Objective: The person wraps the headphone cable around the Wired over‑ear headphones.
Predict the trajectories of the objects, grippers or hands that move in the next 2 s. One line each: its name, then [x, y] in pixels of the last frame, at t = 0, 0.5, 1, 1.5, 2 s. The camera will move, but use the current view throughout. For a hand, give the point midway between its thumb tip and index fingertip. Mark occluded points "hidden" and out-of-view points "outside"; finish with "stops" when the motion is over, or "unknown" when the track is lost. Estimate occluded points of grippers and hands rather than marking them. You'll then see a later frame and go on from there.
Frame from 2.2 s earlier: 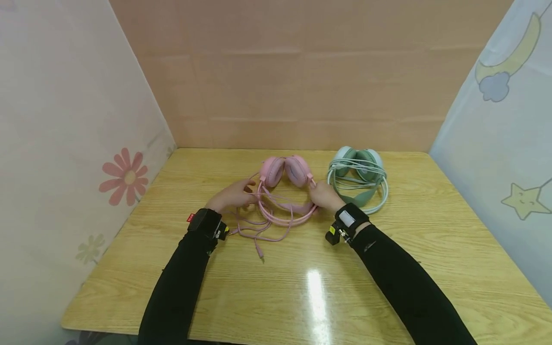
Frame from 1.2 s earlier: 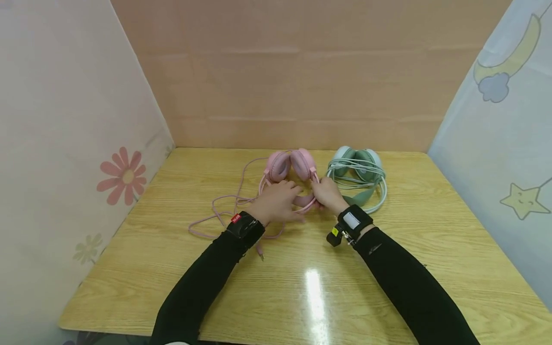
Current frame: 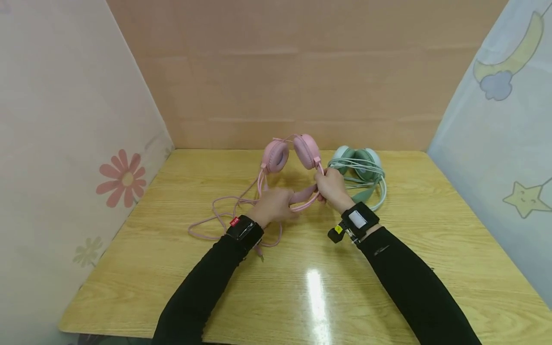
left hand: [298, 214] [296, 212] [307, 205] [317, 195] unknown
right hand: [321, 179] [320, 178] [319, 171] [319, 156] unknown

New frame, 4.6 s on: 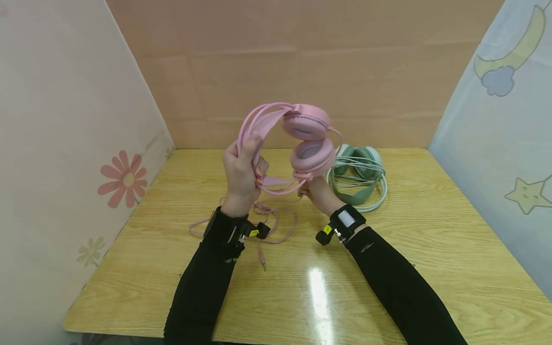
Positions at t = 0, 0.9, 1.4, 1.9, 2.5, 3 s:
pink wired over-ear headphones: hidden [273, 147] [269, 144] [263, 143] [281, 150] [291, 157]

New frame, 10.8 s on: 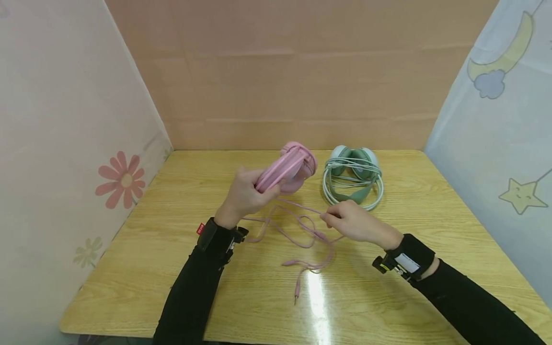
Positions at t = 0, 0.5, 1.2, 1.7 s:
right hand: [332, 224] [342, 221] [354, 201] [361, 193]

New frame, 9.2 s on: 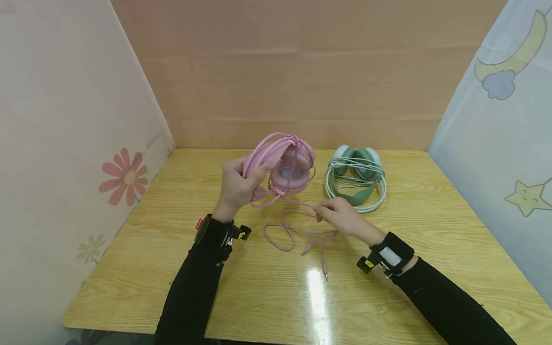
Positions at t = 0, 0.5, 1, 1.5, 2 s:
right hand: [322, 215] [330, 212] [336, 220] [344, 219] unknown

